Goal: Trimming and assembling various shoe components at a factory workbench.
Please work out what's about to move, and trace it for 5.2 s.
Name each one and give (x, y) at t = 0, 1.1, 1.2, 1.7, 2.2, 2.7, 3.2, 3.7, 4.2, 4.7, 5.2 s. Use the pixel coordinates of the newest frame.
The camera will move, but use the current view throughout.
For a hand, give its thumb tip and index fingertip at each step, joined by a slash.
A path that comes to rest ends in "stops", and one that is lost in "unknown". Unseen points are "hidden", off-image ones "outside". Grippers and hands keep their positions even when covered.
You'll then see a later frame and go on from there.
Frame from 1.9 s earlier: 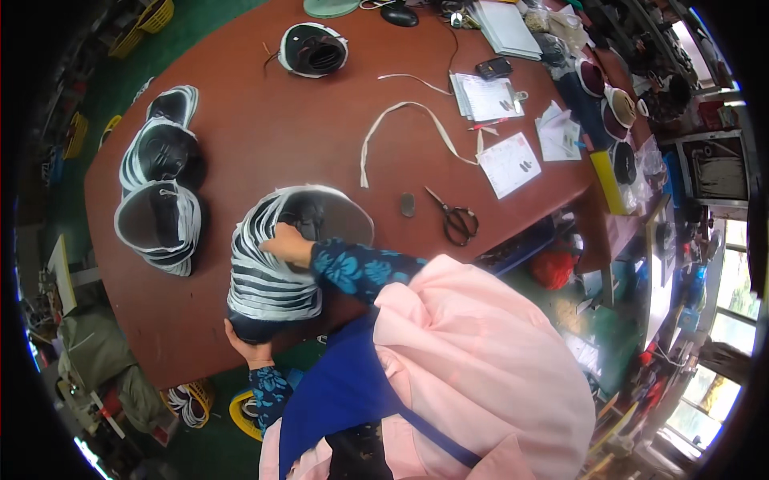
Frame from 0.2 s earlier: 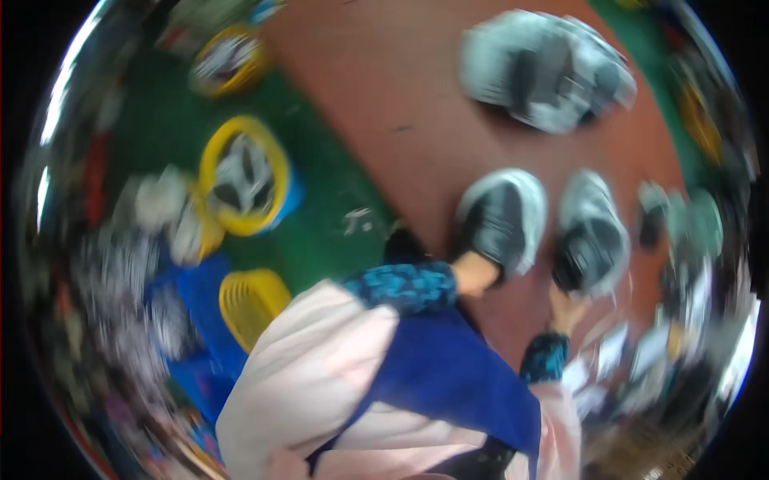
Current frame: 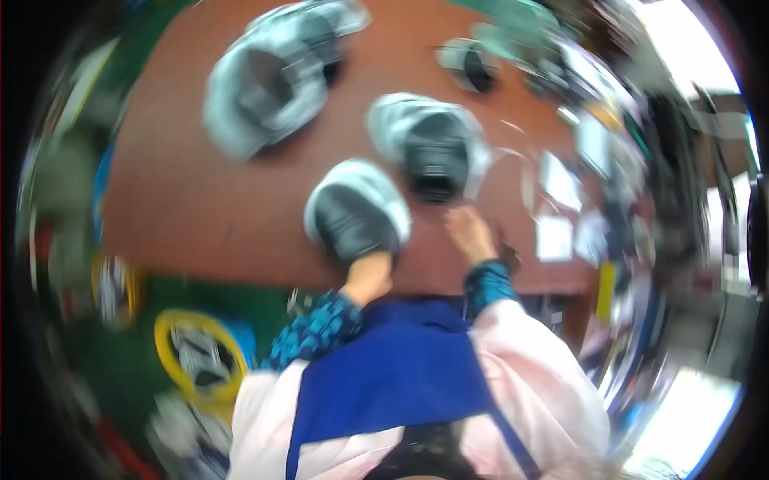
stack of black shoe uppers with white edges: (357, 216) (359, 238) (358, 238) (367, 238) (378, 236) (382, 225) (384, 223) (378, 226) (378, 225) (379, 228) (385, 224)
red pen: hidden (571, 221) (569, 222) (564, 240) (562, 214) (562, 214) hidden hidden hidden hidden hidden
small grey rubbing block: (486, 227) (486, 227) (486, 227) (486, 227) (486, 227) (486, 227) (486, 229) (444, 237) (416, 245) (430, 236) (350, 234)
left hand: (387, 277)/(385, 273) (390, 290)/(374, 269) (389, 291)/(374, 268) (394, 289)/(382, 268) (407, 279)/(386, 282) (399, 275)/(384, 263) (412, 269)/(397, 262) (401, 255)/(387, 236) (401, 256)/(391, 243) (402, 254)/(394, 243) (413, 264)/(407, 262)
right hand: (471, 208)/(461, 210) (566, 226)/(562, 229) (564, 229)/(561, 232) (553, 232)/(551, 235) (564, 227)/(558, 229) (462, 263)/(457, 264) (474, 228)/(493, 233) (443, 244)/(439, 244) (408, 245)/(413, 252) (423, 236)/(426, 242) (354, 242)/(363, 234)

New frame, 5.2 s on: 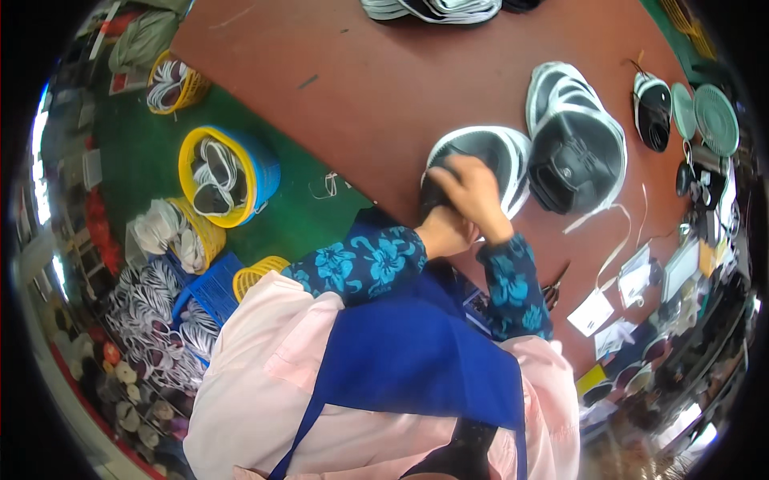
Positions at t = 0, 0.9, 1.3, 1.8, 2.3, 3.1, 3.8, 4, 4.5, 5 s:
stack of black shoe uppers with white edges: (476, 174) (483, 179) (478, 176) (477, 178) (476, 177) (473, 177) (472, 173) (481, 179) (470, 183) (490, 187)
small grey rubbing block: (442, 164) (435, 157) (432, 143) (459, 163) (458, 152) (450, 159) (485, 136) (525, 223) (546, 254) (546, 254)
black shoe upper with white edge: hidden hidden hidden hidden hidden hidden hidden (483, 176) (385, 106) (391, 114)
black shoe upper with white edge: hidden hidden hidden hidden hidden hidden hidden hidden (468, 175) (445, 173)
left hand: (473, 232)/(470, 225) (490, 226)/(486, 227) (489, 226)/(480, 228) (488, 227)/(481, 226) (488, 226)/(475, 228) (487, 222)/(473, 227) (486, 221)/(484, 204) (479, 225)/(482, 206) (373, 150)/(362, 136) (428, 224)/(425, 208)
right hand: (438, 173)/(451, 171) (441, 156)/(453, 157) (436, 140)/(447, 140) (461, 170)/(475, 174) (456, 157)/(471, 163) (451, 171)/(464, 176) (479, 139)/(491, 151) (522, 219)/(519, 225) (501, 225)/(505, 224) (492, 225)/(490, 222)

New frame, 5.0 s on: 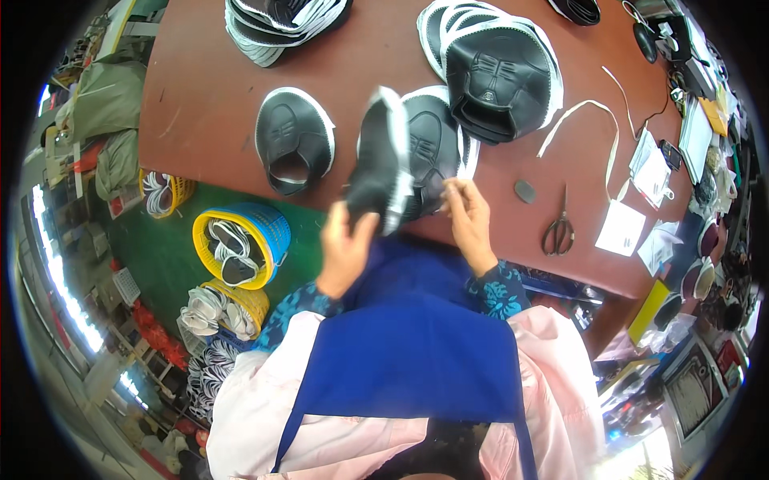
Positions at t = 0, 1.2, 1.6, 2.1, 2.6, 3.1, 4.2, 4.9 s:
small grey rubbing block: (525, 191) (448, 168) (456, 164) (441, 166) (473, 170) (397, 144) (527, 175) (528, 177)
black shoe upper with white edge: (380, 162) (295, 139) stops
black shoe upper with white edge: hidden hidden hidden hidden hidden hidden (414, 158) (362, 176)
left hand: (374, 216)/(366, 203) (418, 164)/(410, 188) (420, 166)/(413, 189) (421, 167)/(414, 189) (428, 169)/(424, 191) (437, 176)/(429, 195) (400, 179)/(411, 195) (362, 218)/(363, 195)
right hand: (450, 189)/(448, 187) (444, 169)/(456, 175) (453, 168)/(467, 171) (439, 168)/(452, 171) (470, 170)/(482, 175) (395, 147)/(412, 143) (512, 189)/(526, 179) (463, 185)/(466, 188)

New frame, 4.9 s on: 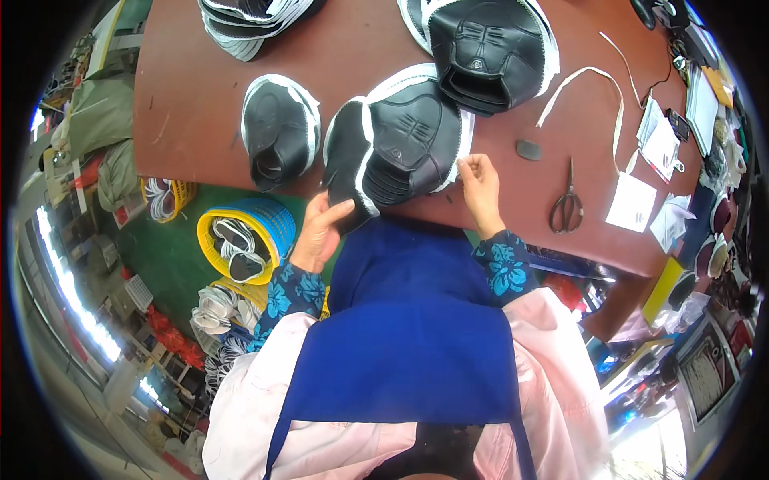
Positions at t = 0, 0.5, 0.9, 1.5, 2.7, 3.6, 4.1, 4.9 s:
small grey rubbing block: (527, 149) (532, 158) (388, 127) (384, 105) (446, 140) (460, 151) (453, 152) (466, 147)
black shoe upper with white edge: (350, 162) (251, 149) (275, 138) stops
left hand: (352, 205)/(353, 181) (293, 178)/(279, 164) (415, 191)/(397, 149) (401, 179)/(395, 153) (377, 162)/(388, 130) (377, 163)/(390, 129) (378, 161)/(389, 127) (433, 207)/(433, 183)
right hand: (459, 162)/(463, 165) (530, 161)/(541, 151) (389, 132)/(404, 127) (384, 108)/(400, 106) (438, 142)/(454, 139) (456, 152)/(469, 157) (453, 156)/(465, 160) (462, 144)/(471, 151)

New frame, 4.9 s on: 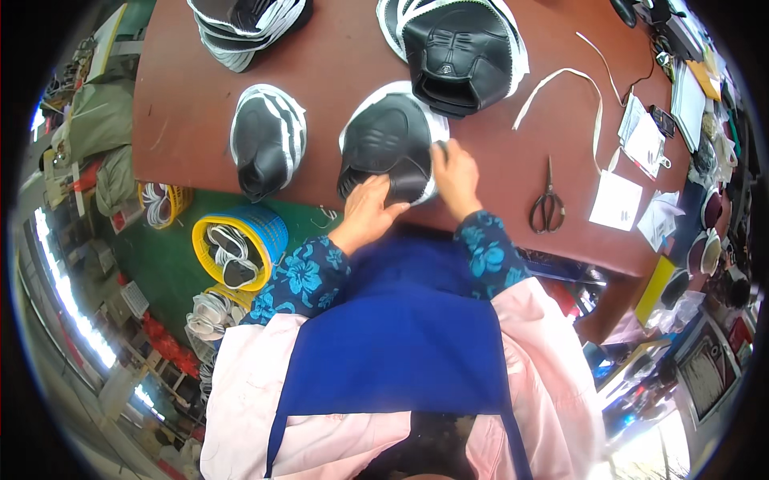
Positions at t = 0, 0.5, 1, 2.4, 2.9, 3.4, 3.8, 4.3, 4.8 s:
stack of black shoe uppers with white edges: (390, 144) (392, 146) (405, 144) (385, 150) (386, 146) (373, 157) (384, 147) (376, 158) (381, 153)
small grey rubbing block: (439, 149) (424, 175) (402, 165) (493, 167) stops
small bunch of black shoe uppers: hidden hidden hidden (325, 168) (354, 167) (317, 213) (327, 187) (316, 203) (322, 200)
left hand: (407, 206)/(407, 184) (407, 210)/(407, 185) (412, 215)/(419, 172) (307, 216)/(321, 206) (357, 215)/(353, 211) (311, 236)/(309, 218) (340, 230)/(329, 211) (314, 236)/(308, 216) (347, 258)/(322, 232)
right hand: (435, 146)/(446, 153) (418, 175)/(432, 182) (401, 172)/(416, 178) (424, 172)/(427, 171) (405, 179)/(404, 180) (418, 176)/(419, 179) (416, 179)/(411, 183) (425, 181)/(421, 187) (497, 162)/(509, 169)

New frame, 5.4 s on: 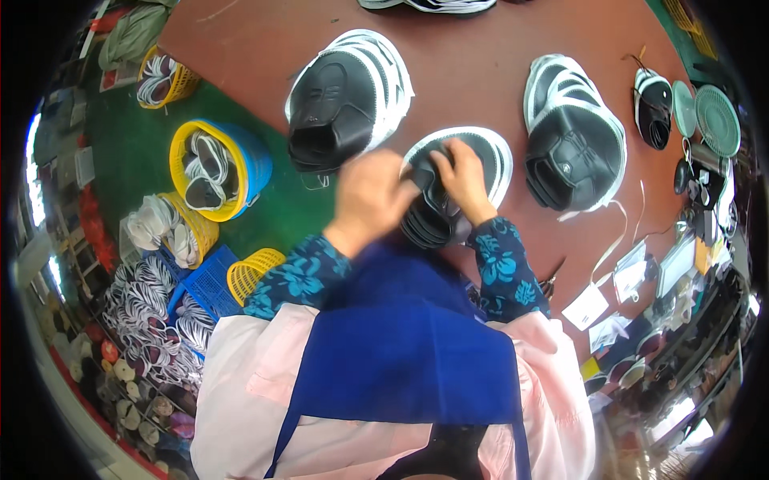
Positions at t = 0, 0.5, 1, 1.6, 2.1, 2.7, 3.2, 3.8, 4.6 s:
stack of black shoe uppers with white edges: (457, 182) (455, 190) (455, 189) (458, 188) (458, 188) (455, 183) (458, 181) (464, 196) (456, 174)
small grey rubbing block: (441, 152) (464, 149) (458, 155) (462, 158) (422, 159) (453, 203) (465, 230) (510, 232) (502, 240)
left hand: (413, 190)/(406, 166) (438, 218)/(442, 189) (435, 210)/(444, 185) (436, 209)/(445, 185) (437, 209)/(446, 187) (425, 200)/(435, 171) (448, 244)/(449, 230) (445, 247)/(453, 231) (449, 236)/(454, 221)
right hand: (438, 153)/(445, 148) (461, 150)/(474, 151) (457, 160)/(472, 161) (461, 162)/(476, 165) (421, 165)/(436, 160) (443, 204)/(459, 208) (466, 229)/(470, 229) (506, 225)/(507, 228) (512, 231)/(506, 244)

